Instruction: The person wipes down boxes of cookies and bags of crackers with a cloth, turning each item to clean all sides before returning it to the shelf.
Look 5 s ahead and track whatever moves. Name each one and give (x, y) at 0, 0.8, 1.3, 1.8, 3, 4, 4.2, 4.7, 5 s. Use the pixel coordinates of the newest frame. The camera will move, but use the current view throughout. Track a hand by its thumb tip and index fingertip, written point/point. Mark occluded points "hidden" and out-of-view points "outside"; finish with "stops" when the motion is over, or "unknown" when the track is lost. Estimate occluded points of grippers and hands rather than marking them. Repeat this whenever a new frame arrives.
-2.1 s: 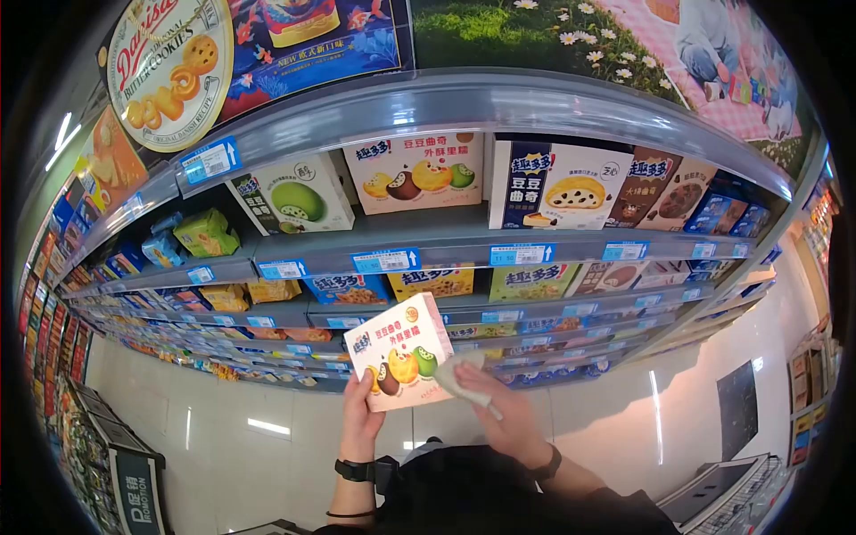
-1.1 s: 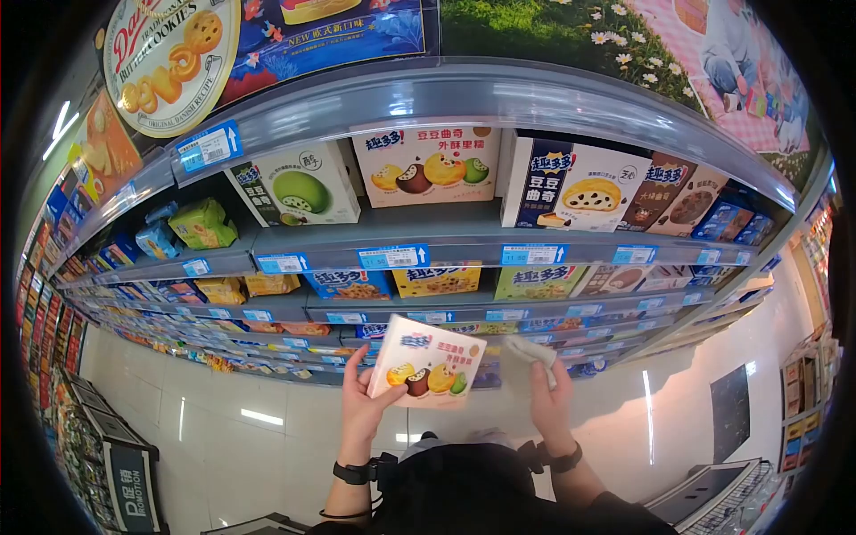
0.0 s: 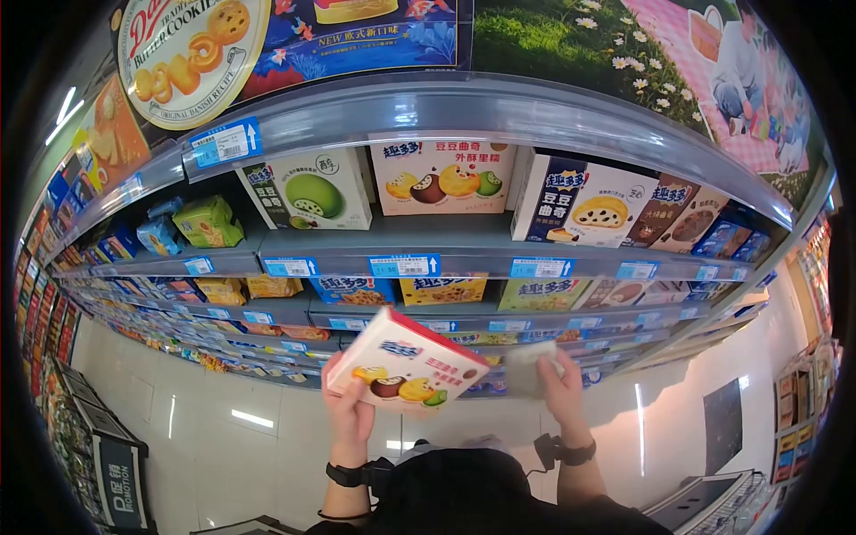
red and pink cookie box: (408, 365) (417, 333) (423, 384) (437, 365) (426, 231) (454, 196) stops
off-white cleaning cloth: (530, 366) (495, 389) (463, 393) (486, 396) (513, 300) (487, 283) (499, 288) (423, 292) (346, 272)
left hand: (366, 379)/(344, 351) (373, 354)/(360, 333) (423, 375)/(432, 365) (378, 379)/(406, 367) (364, 276)/(341, 246) (404, 260)/(373, 220) (402, 264)/(373, 227) (333, 272)/(308, 235) (259, 253)/(236, 218)
right hand: (540, 363)/(534, 351) (508, 386)/(496, 368) (471, 379)/(457, 362) (495, 375)/(485, 360) (526, 301)/(517, 278) (501, 275)/(488, 258) (510, 280)/(496, 262) (436, 276)/(444, 238) (352, 263)/(356, 240)

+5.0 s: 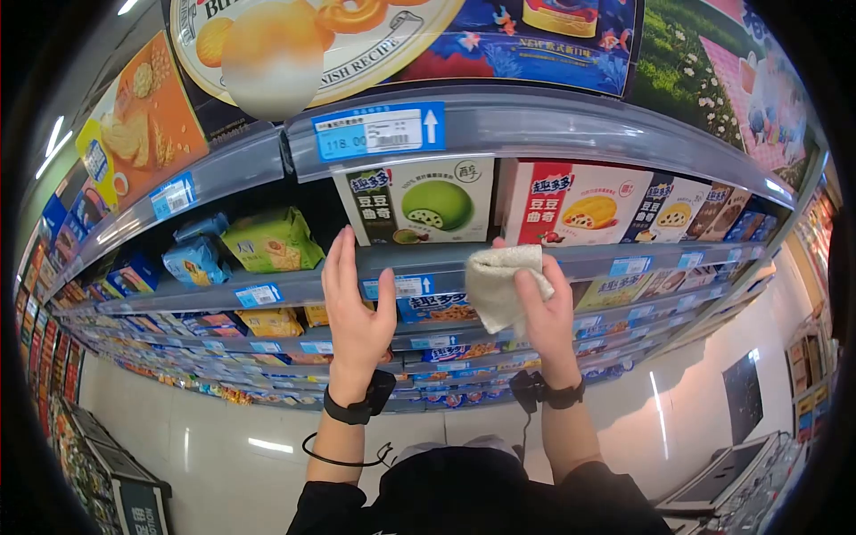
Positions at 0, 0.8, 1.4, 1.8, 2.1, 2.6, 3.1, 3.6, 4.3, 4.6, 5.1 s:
green and white cookie box: (416, 202) (411, 233) (430, 357) (416, 390) (411, 376) (409, 385) (411, 391) (403, 391) (418, 385) (428, 381) (444, 379)
off-white cleaning cloth: (504, 285) (482, 309) (532, 376) (522, 411) (542, 393) (459, 425) (440, 422) (444, 395) (383, 428) (409, 400) (421, 416)
left hand: (383, 272)/(352, 230) (347, 294)/(298, 261) (387, 396)/(388, 364) (430, 442)/(425, 407) (433, 442)/(420, 401) (413, 452)/(407, 424) (400, 453)/(398, 422) (393, 457)/(393, 425) (404, 455)/(411, 428) (417, 448)/(422, 415) (444, 447)/(446, 425)
right hand: (515, 275)/(508, 251) (492, 306)/(489, 281) (545, 368)/(529, 352) (533, 393)/(521, 382) (540, 407)/(551, 382) (450, 457)/(437, 436) (446, 451)/(420, 431) (441, 431)/(412, 408) (400, 450)/(362, 435) (408, 429)/(378, 408) (441, 436)/(398, 428)

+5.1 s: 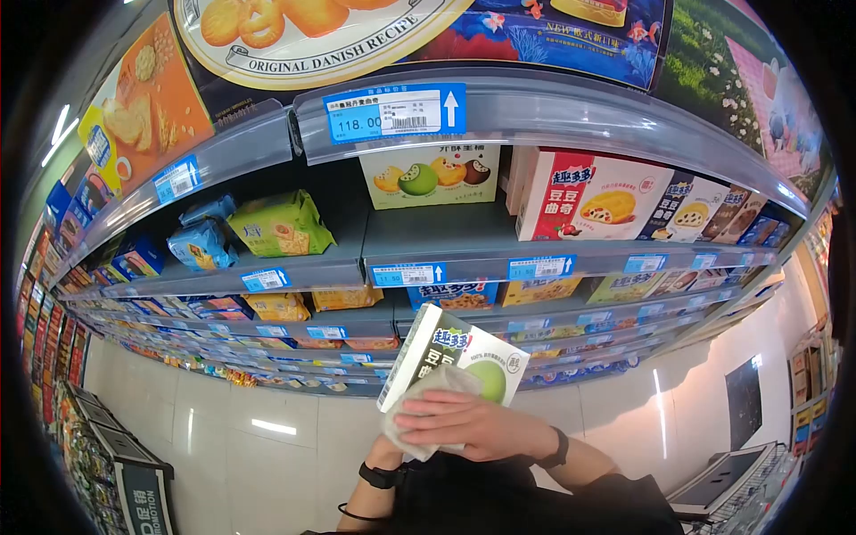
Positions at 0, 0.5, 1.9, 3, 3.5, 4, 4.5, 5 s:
green and white cookie box: (452, 369) (479, 370) (473, 384) (420, 380) (417, 376) (409, 374) (414, 370) (420, 384)
off-white cleaning cloth: (428, 409) (459, 393) (477, 392) (495, 382) (484, 394) (486, 388) (504, 379) (510, 363)
left hand: (449, 439)/(452, 417) (475, 435)/(475, 397) (465, 426)/(462, 391) (412, 426)/(422, 381) (408, 424)/(421, 374) (414, 425)/(418, 375) (330, 420)/(378, 369) (405, 413)/(398, 394)
right hand: (447, 430)/(405, 421) (471, 427)/(440, 423) (488, 411)/(473, 390) (495, 413)/(486, 389) (495, 410)/(484, 391) (492, 408)/(487, 383) (511, 369)/(500, 354) (521, 359)/(513, 343)

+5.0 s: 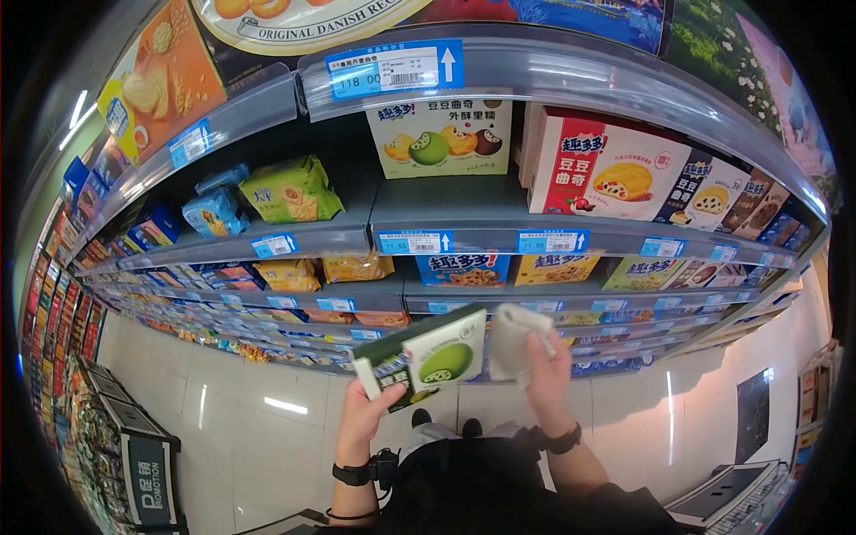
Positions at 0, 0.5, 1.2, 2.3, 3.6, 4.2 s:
green and white cookie box: (421, 357) (444, 364) (422, 350) (400, 329) (430, 280) (413, 166)
off-white cleaning cloth: (516, 341) (469, 348) (528, 327) (456, 368) (519, 310) (496, 232)
left hand: (403, 386)/(399, 366) (433, 396)/(429, 376) (399, 382)/(390, 356) (402, 384)/(419, 346) (415, 312)/(369, 276) (356, 200)/(322, 176)
right hand: (528, 337)/(520, 320) (478, 373)/(463, 355) (528, 334)/(521, 314) (470, 387)/(468, 365) (531, 306)/(525, 288) (514, 227)/(506, 200)

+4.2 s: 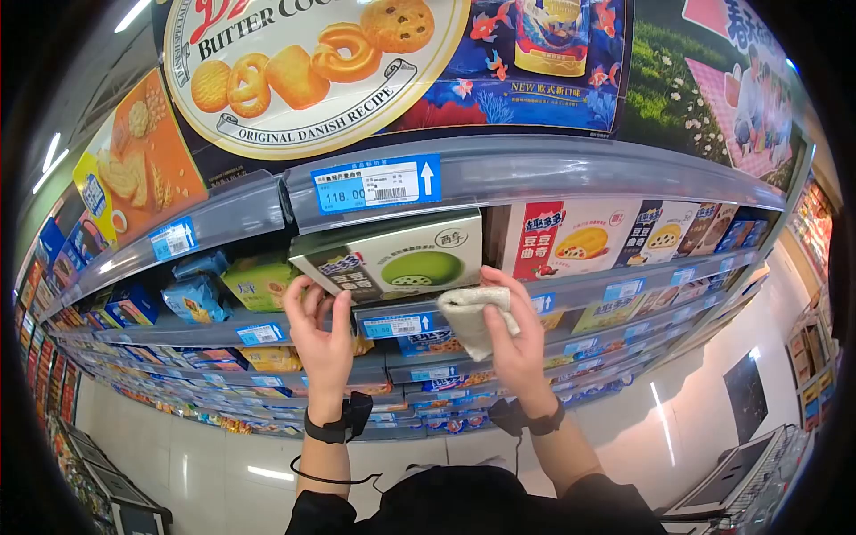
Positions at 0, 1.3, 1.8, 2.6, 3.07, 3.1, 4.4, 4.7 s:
green and white cookie box: (391, 258) (427, 249) stops
green cracker bag: (259, 285) (259, 285) (259, 285) (270, 389) (323, 414) (327, 416) (287, 410) (269, 403)
off-white cleaning cloth: (475, 317) (345, 367) (286, 350) (301, 414) (304, 410) (297, 420) (300, 405) (284, 413)
left hand: (343, 296)/(308, 274) (261, 342)/(233, 316) (234, 324)/(197, 290) (261, 433)/(231, 344) (316, 448)/(303, 382) (320, 447)/(306, 380) (298, 446)/(270, 380) (276, 443)/(248, 373)
right hand: (490, 310)/(480, 287) (352, 361)/(344, 340) (291, 335)/(289, 317) (302, 401)/(303, 380) (320, 432)/(307, 404) (314, 438)/(295, 410) (308, 435)/(293, 407) (296, 440)/(274, 416)

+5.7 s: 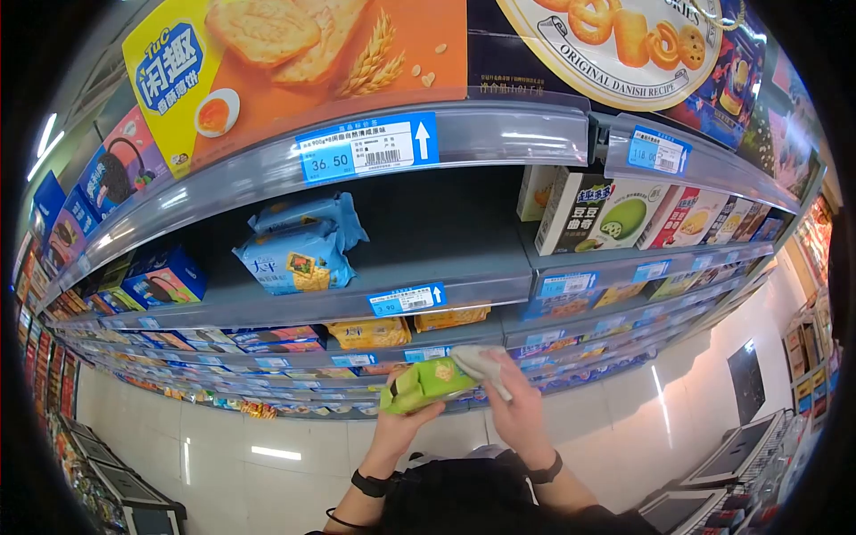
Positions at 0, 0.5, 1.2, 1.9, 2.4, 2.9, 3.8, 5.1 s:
green cracker bag: (429, 383) (423, 393) (420, 395) (427, 377) (420, 381) (439, 390) (442, 394) (447, 386)
off-white cleaning cloth: (481, 366) (463, 382) (465, 378) (497, 367) (469, 375) (446, 394) (454, 392) (452, 408)
left hand: (442, 408)/(423, 371) (445, 411)/(416, 376) (438, 407)/(412, 375) (434, 402)/(396, 362) (447, 413)/(435, 380) (461, 434)/(437, 369) (466, 425)/(435, 359) (441, 406)/(415, 379)
right hand: (490, 385)/(488, 362) (472, 402)/(467, 376) (468, 409)/(459, 386) (504, 380)/(495, 359) (478, 398)/(470, 374) (465, 413)/(451, 383) (473, 414)/(456, 382) (462, 438)/(441, 420)

